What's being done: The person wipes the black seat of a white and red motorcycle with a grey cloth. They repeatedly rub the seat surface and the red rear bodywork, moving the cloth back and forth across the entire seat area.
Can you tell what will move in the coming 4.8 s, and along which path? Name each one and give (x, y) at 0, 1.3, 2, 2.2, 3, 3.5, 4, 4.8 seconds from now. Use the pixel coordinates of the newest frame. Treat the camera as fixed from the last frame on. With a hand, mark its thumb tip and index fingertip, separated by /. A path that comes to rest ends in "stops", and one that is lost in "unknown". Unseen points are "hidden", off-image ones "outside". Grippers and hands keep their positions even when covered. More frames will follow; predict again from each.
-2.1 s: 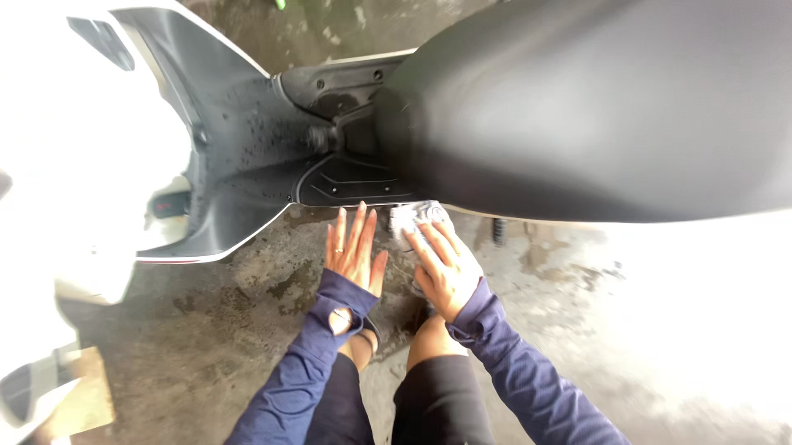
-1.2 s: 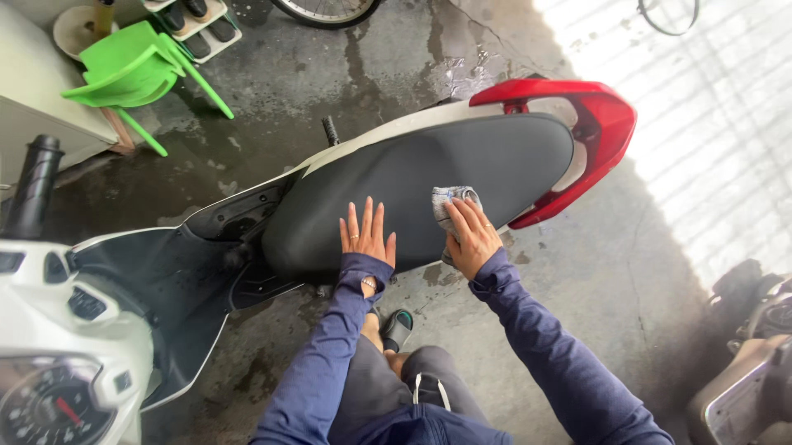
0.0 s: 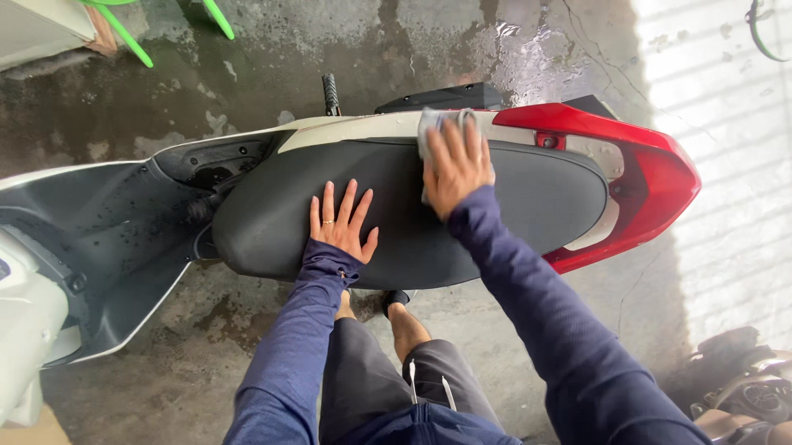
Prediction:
grey cloth: (450, 136) (494, 125) (516, 134) (553, 127) (637, 173) (528, 205) (476, 163) (452, 82)
left hand: (374, 228)/(372, 190) (375, 202)/(373, 158) (372, 194)/(372, 147) (374, 186)/(377, 138) (375, 181)/(378, 132) (374, 185)/(376, 136) (375, 183)/(376, 135) (379, 180)/(373, 130)
right hand: (428, 161)/(426, 129) (468, 158)/(470, 119) (491, 169)/(494, 126) (513, 163)/(529, 117) (613, 177)/(650, 153) (503, 230)/(509, 199) (449, 194)/(446, 161) (428, 107)/(427, 66)

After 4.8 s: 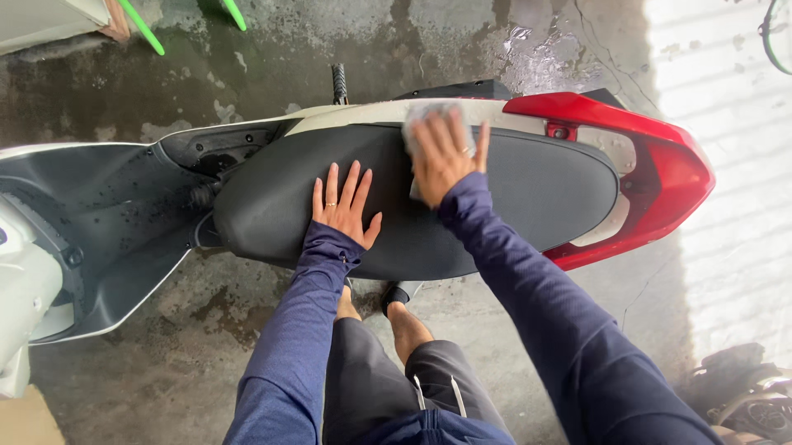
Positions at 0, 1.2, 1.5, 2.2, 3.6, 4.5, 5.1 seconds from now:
grey cloth: (436, 131) (507, 133) (527, 137) (526, 178) (543, 203) (431, 127) (471, 124)
right hand: (417, 151)/(414, 119) (483, 149)/(492, 117) (502, 154)/(514, 122) (496, 205)/(506, 171) (514, 220)/(534, 191) (408, 152)/(409, 116) (451, 144)/(456, 110)

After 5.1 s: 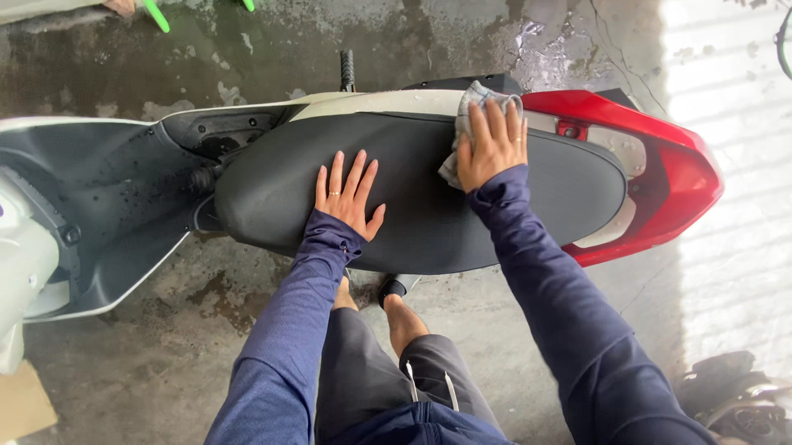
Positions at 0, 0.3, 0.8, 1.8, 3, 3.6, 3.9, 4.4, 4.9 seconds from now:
grey cloth: (485, 119) (508, 121) (497, 152) (600, 169) (502, 213) (441, 137) (447, 122) (493, 134) (514, 172)
right hand: (464, 138)/(472, 104) (485, 136)/(496, 105) (476, 173)/(475, 141) (571, 184)/(593, 154) (477, 239)/(479, 209) (419, 169)/(415, 132) (424, 149)/(424, 112) (474, 153)/(479, 119) (492, 194)/(495, 161)

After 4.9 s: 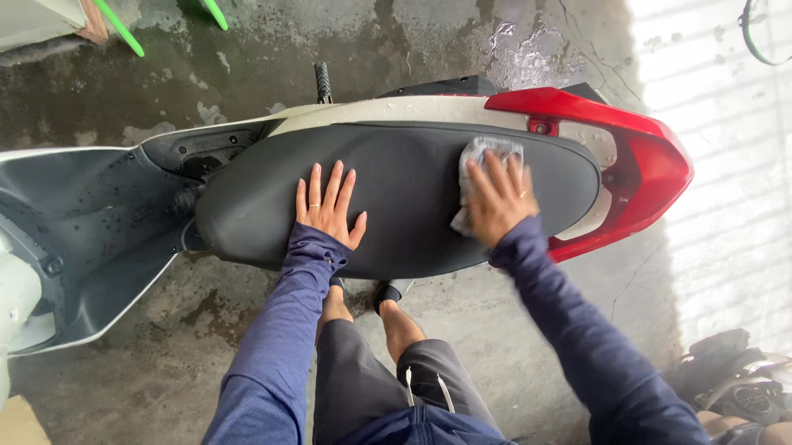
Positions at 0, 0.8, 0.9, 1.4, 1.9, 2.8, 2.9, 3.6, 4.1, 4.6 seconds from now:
grey cloth: (490, 171) (525, 229) (527, 217) (401, 172) (384, 124) (373, 124) (389, 143) (387, 165) (331, 147) (329, 154)
left hand: (363, 215)/(354, 171) (362, 214)/(353, 171) (361, 214)/(352, 170) (406, 207)/(398, 172) (408, 146)/(404, 104) (394, 136)/(390, 99) (415, 165)/(417, 129) (402, 194)/(411, 158) (355, 160)/(345, 122) (352, 169)/(347, 130)
right hand: (471, 193)/(470, 162) (504, 247)/(510, 224) (507, 234)/(513, 210) (398, 203)/(395, 172) (467, 190)/(469, 152) stops

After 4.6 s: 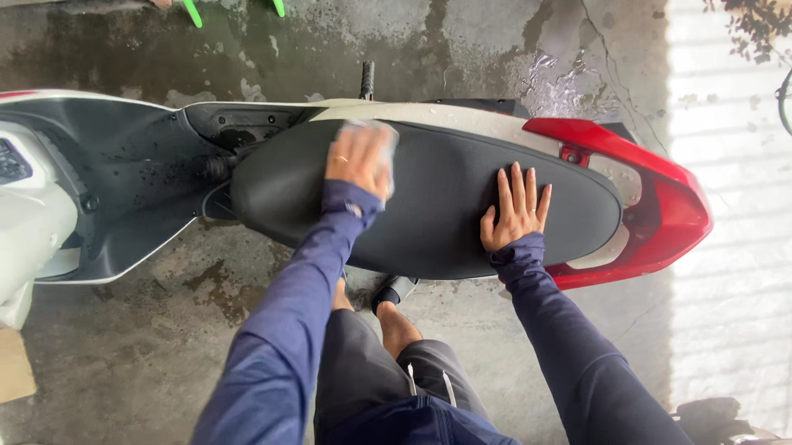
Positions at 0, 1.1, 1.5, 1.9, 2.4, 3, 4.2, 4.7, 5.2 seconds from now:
grey cloth: (369, 148) (329, 189) (264, 194) (340, 228) (401, 209) (440, 178) (423, 156) (409, 135) (408, 150)
left hand: (387, 167)/(391, 129) (343, 216)/(354, 188) (294, 210)/(285, 186) (357, 247)/(366, 229) (422, 229)/(423, 202) (453, 207)/(464, 177) (437, 190)/(452, 150) (429, 162)/(434, 121) (418, 182)/(429, 138)

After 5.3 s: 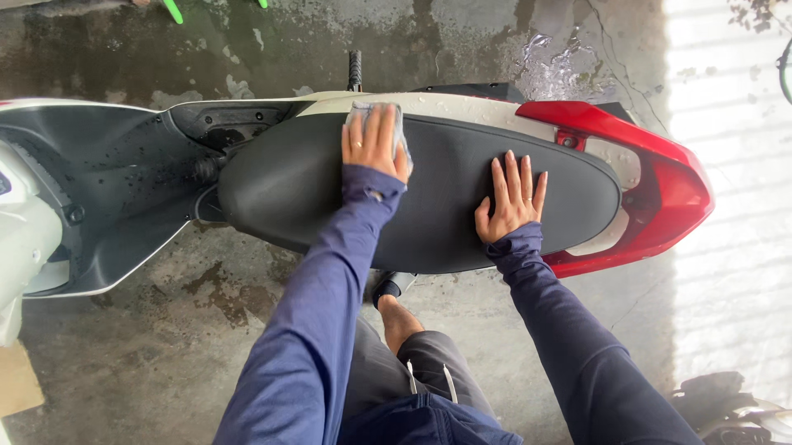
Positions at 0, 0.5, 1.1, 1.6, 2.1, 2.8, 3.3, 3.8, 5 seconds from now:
grey cloth: (377, 132) (364, 153) (329, 161) (326, 195) (260, 211) (377, 235) (422, 217) (436, 176) (387, 157)
left hand: (398, 149)/(393, 105) (377, 183)/(386, 146) (348, 190)/(351, 149) (343, 222)/(351, 193) (293, 224)/(274, 196) (390, 259)/(406, 245) (446, 242)/(449, 213) (446, 213)/(465, 178) (402, 193)/(415, 157)

